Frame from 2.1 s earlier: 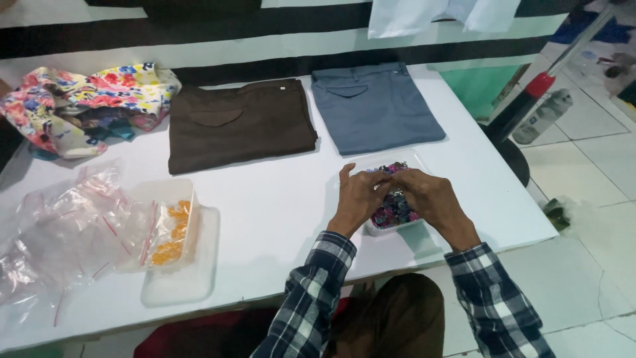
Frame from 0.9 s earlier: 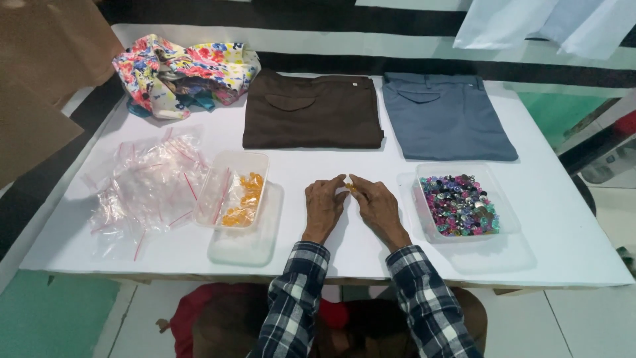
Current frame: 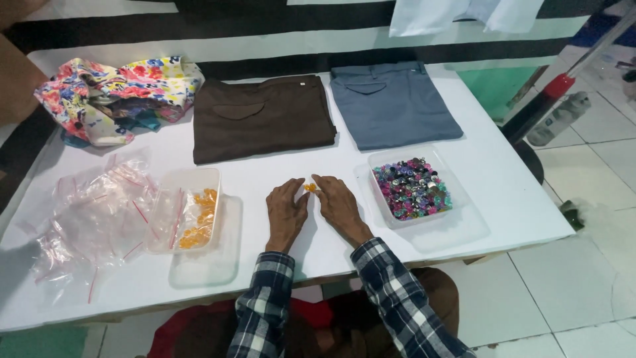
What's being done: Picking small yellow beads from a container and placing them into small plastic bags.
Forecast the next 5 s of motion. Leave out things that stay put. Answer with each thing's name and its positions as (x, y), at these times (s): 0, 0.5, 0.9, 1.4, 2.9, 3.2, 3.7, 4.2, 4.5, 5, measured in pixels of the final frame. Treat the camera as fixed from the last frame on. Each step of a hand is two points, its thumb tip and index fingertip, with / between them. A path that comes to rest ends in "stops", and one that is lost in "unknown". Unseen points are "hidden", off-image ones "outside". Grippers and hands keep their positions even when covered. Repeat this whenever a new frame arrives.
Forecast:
left hand: (306, 195)/(304, 181) (400, 185)/(409, 178) (392, 195)/(404, 182) (392, 190)/(402, 184) (387, 187)/(391, 182) (388, 189)/(391, 185) (387, 190)/(390, 188) (388, 189)/(390, 187) (386, 190)/(389, 186) (388, 186)/(398, 177)
right hand: (318, 190)/(313, 176) (430, 170)/(416, 164) (433, 197)/(429, 191) (422, 192)/(422, 192) (420, 181)/(416, 184) (419, 176)/(405, 177) (425, 176)/(413, 176) (426, 183)/(422, 178) (411, 186)/(409, 181) (422, 175)/(413, 165)

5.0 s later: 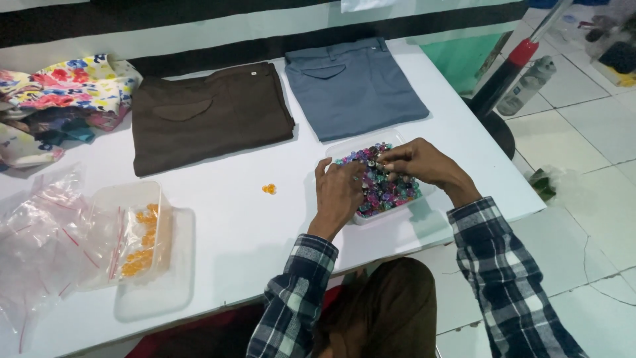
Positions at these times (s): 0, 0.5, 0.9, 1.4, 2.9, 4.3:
left hand: (354, 183)/(364, 172) (362, 179)/(365, 163) (364, 183)/(369, 171) (359, 175)/(359, 166) (354, 172)/(353, 166) (352, 172)/(352, 167)
right hand: (389, 167)/(379, 156) (377, 168)/(372, 155) (373, 179)/(361, 157) (382, 172)/(375, 166) (370, 172)/(365, 170) (374, 165)/(367, 158)

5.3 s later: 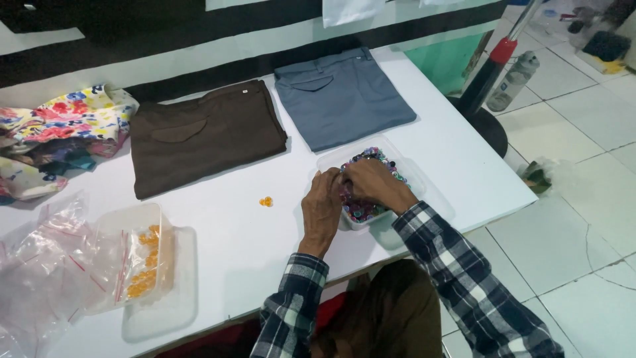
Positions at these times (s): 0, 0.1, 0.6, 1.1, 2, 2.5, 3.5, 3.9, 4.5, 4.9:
small bunch of yellow beads: hidden hidden hidden hidden (356, 174) (353, 171) (260, 215) (257, 212) stops
left hand: (340, 180)/(339, 173) (340, 179)/(340, 173) (341, 182)/(345, 171) (338, 179)/(347, 174) (345, 174)/(352, 171) (350, 175)/(357, 164) (251, 219)/(255, 214) (250, 219)/(253, 206) (254, 219)/(250, 202) (251, 220)/(245, 203)
right hand: (350, 186)/(356, 185) (352, 180)/(352, 180) (363, 184)/(357, 182) (365, 184)/(354, 178) (370, 180)/(359, 168) (360, 176)/(355, 163) (263, 219)/(261, 212) (262, 218)/(261, 210) (262, 218)/(264, 198) (257, 219)/(259, 192)

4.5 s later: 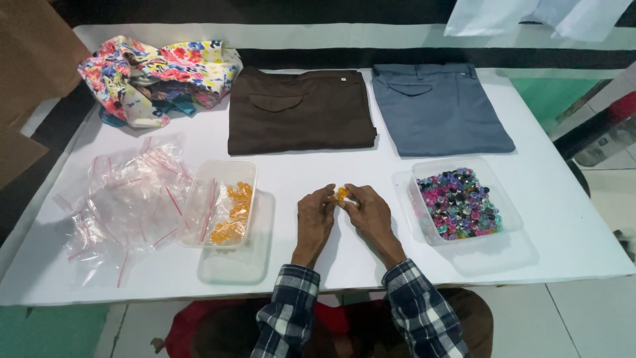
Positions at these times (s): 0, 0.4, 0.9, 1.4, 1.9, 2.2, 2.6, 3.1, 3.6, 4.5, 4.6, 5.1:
left hand: (332, 203)/(334, 186) (333, 203)/(333, 185) (418, 201)/(427, 189) (423, 185)/(435, 181) (428, 188)/(426, 192) (422, 189)/(429, 185) (414, 191)/(424, 180) (414, 189)/(425, 177) (422, 192)/(433, 180) (431, 187)/(437, 178) (430, 187)/(435, 179) (345, 215)/(342, 207)
right hand: (342, 204)/(347, 186) (339, 204)/(347, 179) (452, 193)/(452, 187) (439, 199)/(436, 201) (463, 194)/(450, 183) (453, 197)/(440, 192) (441, 193)/(442, 193) (425, 191)/(432, 197) (431, 193)/(435, 200) (443, 185)/(440, 179) (441, 184)/(441, 179) (364, 217)/(365, 209)

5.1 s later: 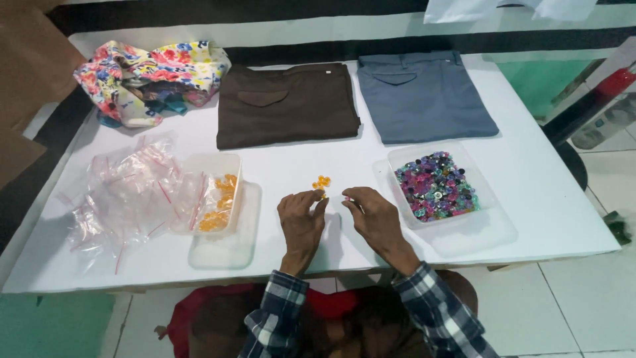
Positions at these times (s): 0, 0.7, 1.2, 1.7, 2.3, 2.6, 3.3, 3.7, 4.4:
pink bead: (346, 199) (328, 192) hidden hidden hidden hidden hidden hidden hidden
left hand: (327, 201)/(324, 194) (314, 202)/(314, 191) (315, 200)/(316, 192) (333, 198)/(332, 187) (404, 178)/(414, 182) (409, 177)/(413, 180) (414, 170)/(418, 171) (417, 166)/(423, 157) (411, 160)/(429, 153)
right hand: (344, 201)/(345, 194) (332, 198)/(332, 182) (329, 194)/(327, 187) (340, 194)/(338, 189) (451, 187)/(440, 180) (460, 173)/(451, 168) (446, 180)/(448, 173) (457, 167)/(447, 161) (436, 183)/(434, 174)

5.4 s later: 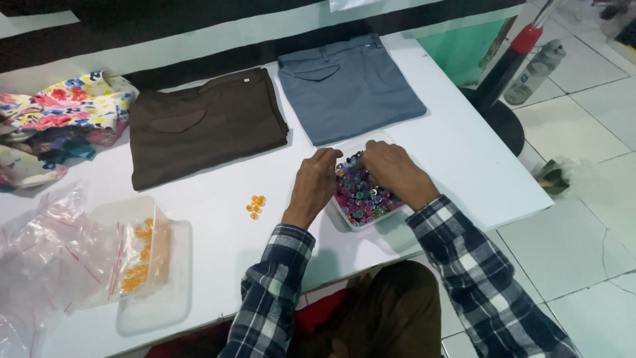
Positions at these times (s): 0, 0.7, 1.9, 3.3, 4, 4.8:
left hand: (332, 163)/(344, 154) (333, 165)/(342, 156) (338, 171)/(339, 163) (336, 172)/(335, 165) (335, 169)/(333, 162) (334, 171)/(333, 167)
right hand: (374, 174)/(372, 162) (355, 168)/(355, 164) (372, 160)/(356, 153) (366, 173)/(360, 169) (360, 175)/(356, 173) (384, 166)/(377, 163)

